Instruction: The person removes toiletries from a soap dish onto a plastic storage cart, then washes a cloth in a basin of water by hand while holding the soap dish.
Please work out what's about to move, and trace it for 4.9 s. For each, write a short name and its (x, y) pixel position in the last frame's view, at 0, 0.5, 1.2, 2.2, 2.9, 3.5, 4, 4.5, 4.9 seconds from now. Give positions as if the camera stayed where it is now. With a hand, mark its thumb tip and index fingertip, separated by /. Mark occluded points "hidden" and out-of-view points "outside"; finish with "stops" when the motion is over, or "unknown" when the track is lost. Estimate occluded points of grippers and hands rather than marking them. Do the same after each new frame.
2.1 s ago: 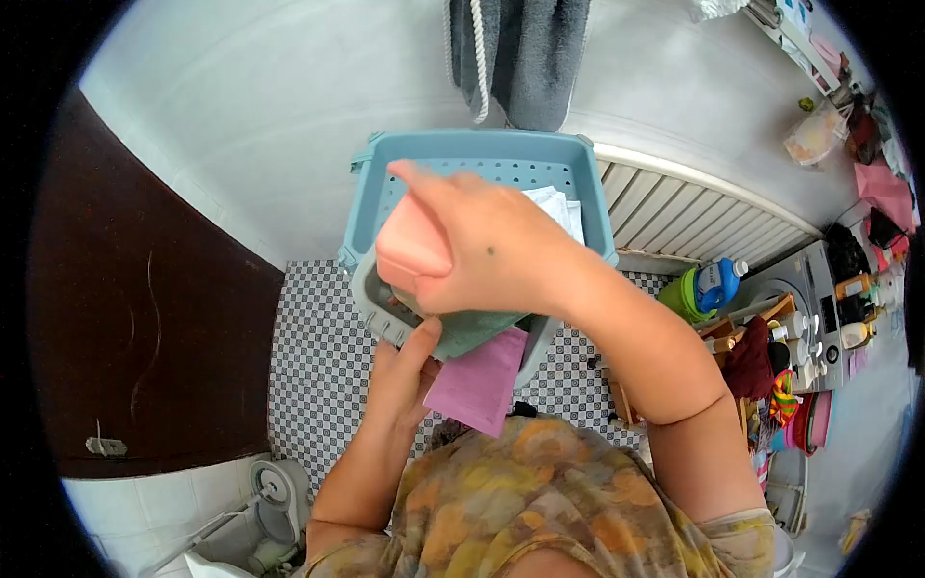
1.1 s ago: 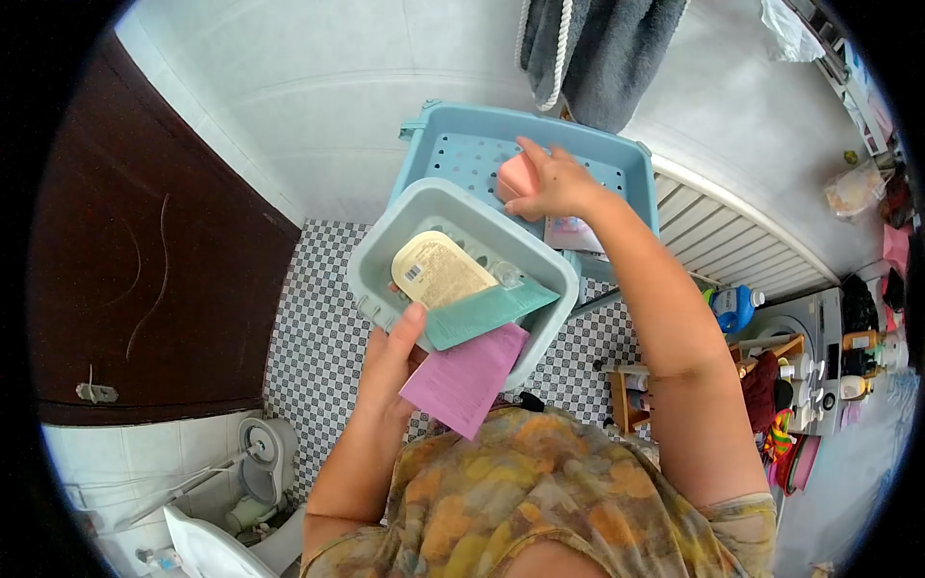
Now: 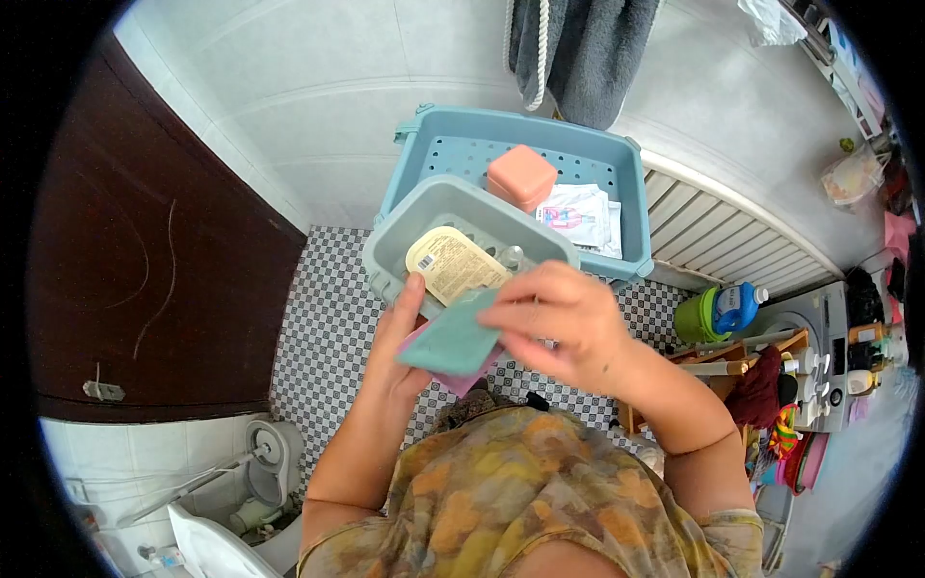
gray-green perforated soap dish basket: (465, 257) (475, 254) (472, 274) (490, 272) (498, 268) (488, 267) (493, 265) (496, 267) (501, 264)
green sachet: (455, 340) (452, 326) (608, 128) (589, 186) stops
purple sachet: (462, 379) (474, 369) (600, 178) (577, 201) stops
small white oval capsule: hidden hidden (508, 310) (529, 304) (618, 237) (602, 228) stops
cream rounded packet: (455, 266) (454, 260) (455, 274) (477, 270) (477, 270) (468, 269) (476, 266) (481, 266) (486, 264)
small clear plastic piece: hidden hidden (526, 278) hidden (553, 284) (546, 284) (548, 277) (556, 275) (563, 274)
left hand: (412, 274)/(452, 262) (413, 273)/(462, 260) (423, 293)/(435, 274) (460, 290)/(464, 275) (458, 290)/(458, 268) (445, 288)/(451, 272) (465, 290)/(462, 267) (473, 292)/(462, 265) (477, 291)/(467, 263)
right hand: (513, 329)/(498, 318) (506, 364)/(494, 328) (620, 172)/(619, 176) (551, 302)/(549, 289) (635, 246)/(636, 236) (614, 221)/(611, 213) (577, 279)/(572, 261) (566, 290)/(568, 281) (591, 293)/(593, 287)

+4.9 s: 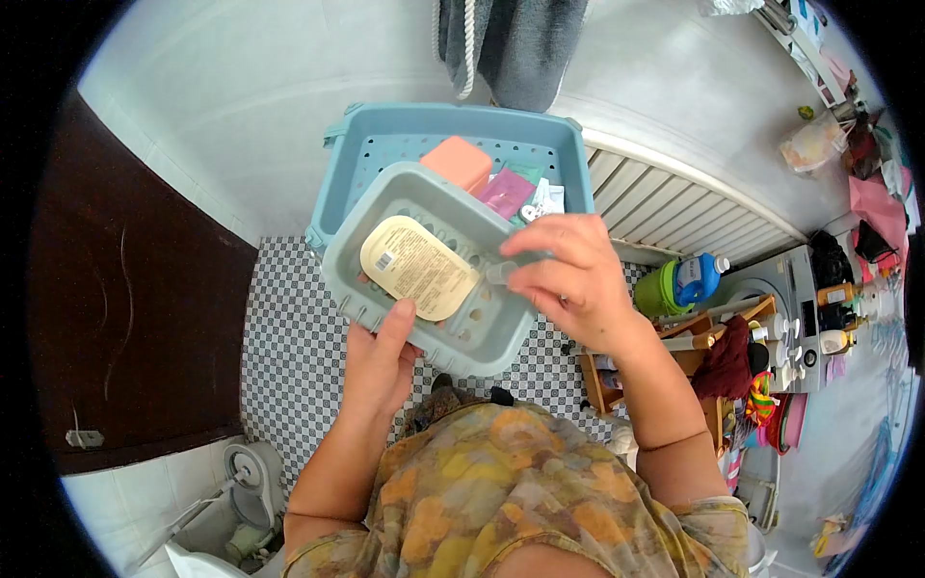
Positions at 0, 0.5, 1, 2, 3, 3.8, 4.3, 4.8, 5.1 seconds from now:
gray-green perforated soap dish basket: (431, 267) (439, 267) (443, 268) (443, 281) (415, 284) (406, 281) (423, 274) (486, 277) (530, 285)
cream rounded packet: (419, 267) (428, 267) (429, 267) (495, 199) (518, 207) stops
small clear plastic piece: (497, 272) (524, 270) hidden hidden hidden hidden hidden hidden hidden
left hand: (406, 300)/(397, 270) (414, 302)/(406, 270) (425, 305)/(410, 269) (411, 304)/(405, 277) (382, 321)/(375, 287) (363, 316)/(364, 283) (381, 307)/(382, 277) (441, 300)/(447, 273) (492, 302)/(493, 278)
right hand: (530, 289)/(530, 283) (534, 283)/(535, 265) (481, 319)/(467, 278) (547, 202)/(543, 214) (582, 200)/(574, 193) (568, 199)/(566, 184) (731, 367)/(718, 363) (741, 562)/(741, 566) (738, 568)/(744, 571)

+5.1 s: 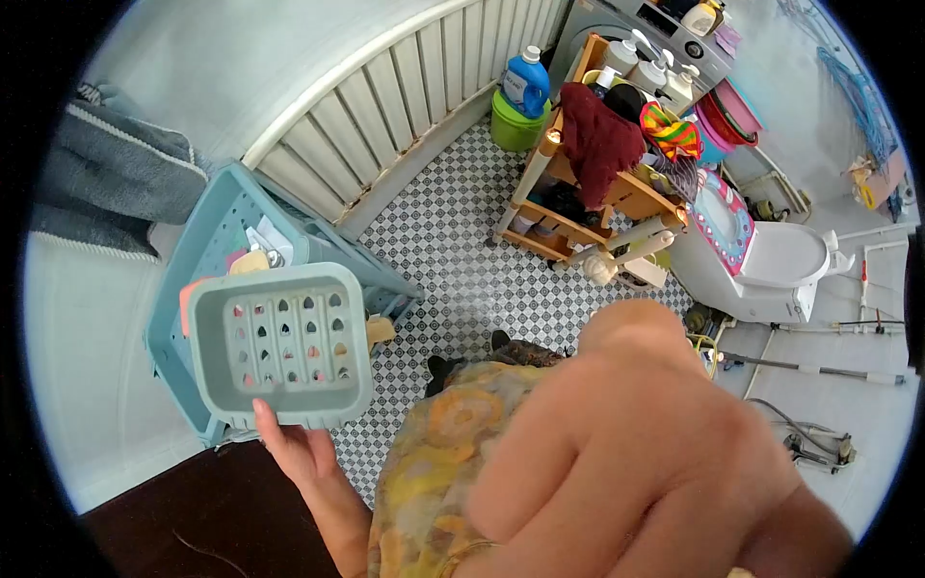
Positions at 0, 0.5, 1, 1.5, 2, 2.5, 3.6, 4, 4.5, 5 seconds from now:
gray-green perforated soap dish basket: (280, 344) (368, 286) (503, 222) (632, 240) (723, 343) (707, 372) (659, 488) (612, 526) (560, 487) (509, 432)
left hand: (256, 404)/(261, 368) (329, 339)/(317, 298) (466, 238)/(461, 216) (617, 231)/(606, 215) (733, 335)/(721, 317) (717, 358)/(707, 347) (663, 489)/(660, 471) (606, 536)/(609, 511) (544, 494)/(554, 464) (489, 438)/(491, 411)
right hand: outside (669, 336)/(665, 309) (642, 351)/(643, 358) (562, 500)/(559, 498) (534, 515)/(530, 513) (443, 511)/(441, 507) (453, 565)/(455, 563) outside outside/(476, 575) (480, 565)/(486, 561)

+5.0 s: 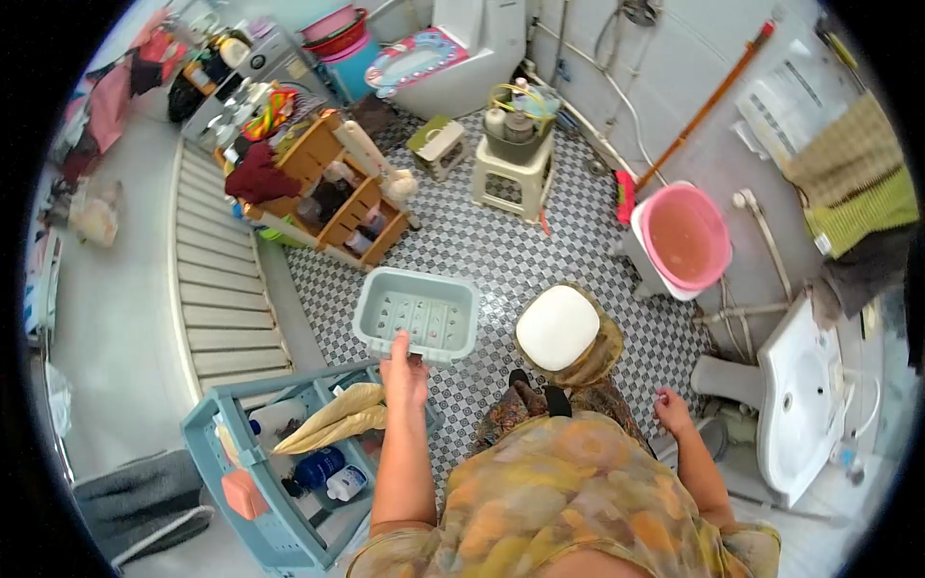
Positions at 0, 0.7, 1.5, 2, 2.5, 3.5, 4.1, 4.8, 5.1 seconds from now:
gray-green perforated soap dish basket: (416, 314) (422, 341) (338, 329) (339, 338) (360, 321) (507, 303) (463, 304) (463, 347) (470, 354)
maroon cloth: (257, 176) (257, 176) (257, 176) (243, 181) (259, 117) (693, 246) (675, 249) stops
white-topped stool with tan checked cover: (559, 328) (559, 328) (559, 328) (559, 328) (559, 328) (559, 328) (559, 328) (559, 328) (505, 284)
left hand: (401, 334)/(394, 324) (414, 367)/(409, 358) (334, 351)/(332, 345) (335, 363)/(336, 359) (350, 345)/(347, 338) (494, 321)/(490, 314) (448, 319)/(450, 312) (448, 355)/(453, 354) (457, 360)/(461, 360)
right hand: (656, 403)/(656, 393) (657, 278)/(657, 276) (274, 197)/(271, 192) (235, 179)/(230, 177) (234, 88)/(221, 84) (718, 237)/(718, 228) (658, 309)/(654, 309) (537, 333)/(534, 323) (541, 338)/(536, 327)

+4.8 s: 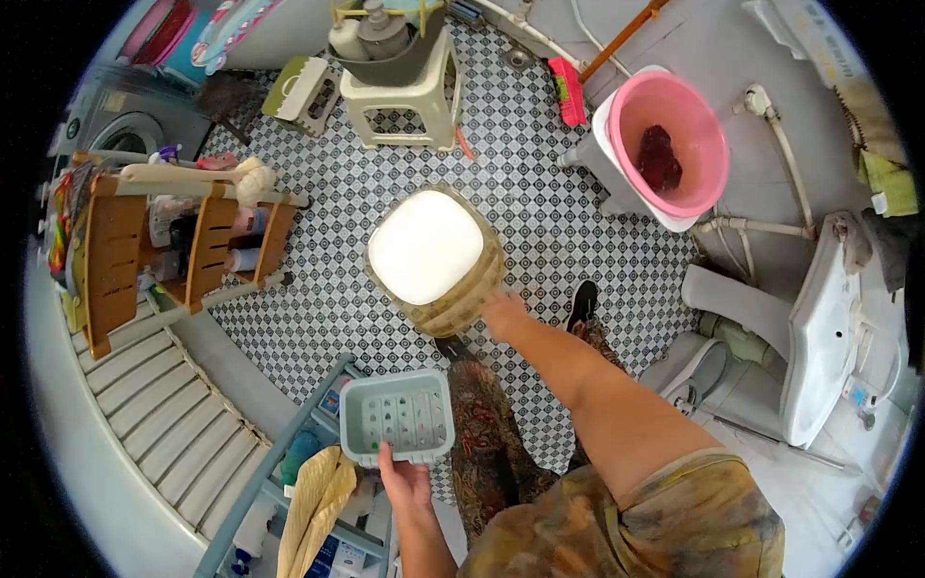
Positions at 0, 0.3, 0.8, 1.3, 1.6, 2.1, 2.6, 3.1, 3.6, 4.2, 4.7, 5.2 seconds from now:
gray-green perforated soap dish basket: (396, 418) (410, 416) (415, 394) (432, 378) (452, 362) (594, 264) (571, 168) (533, 100) (531, 87) (549, 74) (572, 79) (588, 87)
white-topped stool with tan checked cover: (428, 250) (432, 251) (454, 269) (502, 330) (529, 348) (551, 345) (551, 345) (519, 357) hidden hidden hidden hidden
left hand: (380, 444)/(387, 427) (395, 441)/(402, 424) (400, 422)/(405, 404) (414, 401)/(418, 387) (433, 386)/(437, 370) (588, 282)/(577, 270) (562, 164)/(553, 169) (527, 107)/(520, 108) (520, 93)/(515, 91) (539, 81)/(531, 78) (559, 88)/(556, 79) (568, 93)/(570, 82)
right hand: (493, 328)/(485, 311) (500, 333)/(490, 317) (512, 348)/(497, 333) (550, 420)/(540, 411) (551, 398)/(540, 379) (669, 326)/(665, 311) (656, 306)/(655, 293) (530, 323)/(532, 306) (508, 320)/(508, 298) (515, 301)/(515, 288) (531, 280)/(530, 273) (598, 258)/(597, 249)

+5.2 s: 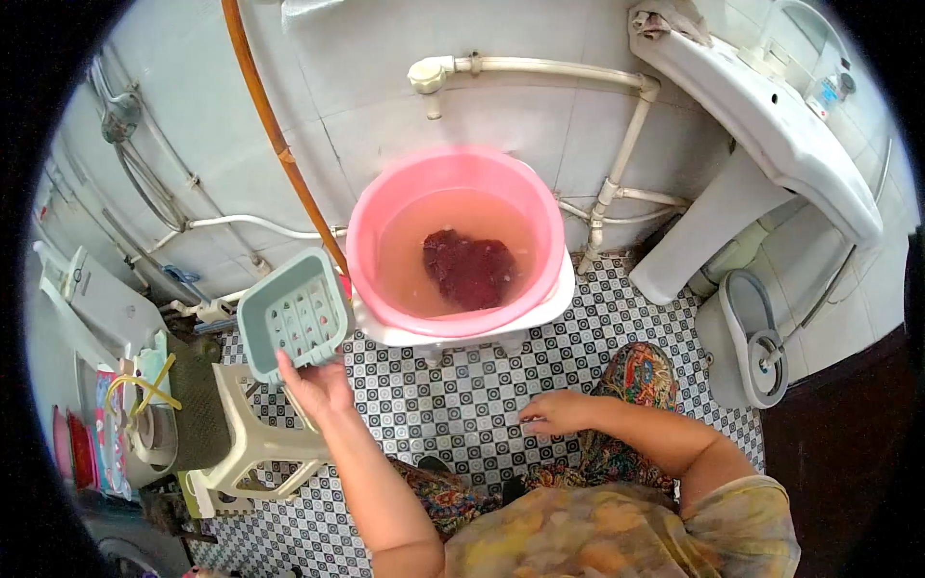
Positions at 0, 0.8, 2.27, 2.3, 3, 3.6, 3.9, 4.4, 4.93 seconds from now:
gray-green perforated soap dish basket: (295, 315) (378, 291) (384, 256) (383, 255) (396, 239) (381, 245) (383, 246) (414, 250) (440, 243)
maroon cloth: (468, 269) (468, 269) (479, 266) (478, 263) (492, 269) (481, 269) (479, 276) (483, 233) (487, 219)
left hand: (278, 352)/(284, 330) (345, 329)/(357, 300) (359, 269)/(360, 260) (359, 269)/(361, 260) (375, 251)/(371, 243) (356, 254)/(359, 248) (357, 255)/(356, 250) (388, 252)/(370, 241) (428, 259)/(391, 220)
right hand: (530, 434)/(524, 422) (673, 371)/(667, 352) (486, 251)/(476, 234) (486, 246)/(477, 230) (477, 243)/(477, 231) (496, 275)/(494, 238) (493, 261)/(498, 245) (484, 205)/(485, 195) (478, 189)/(477, 176)

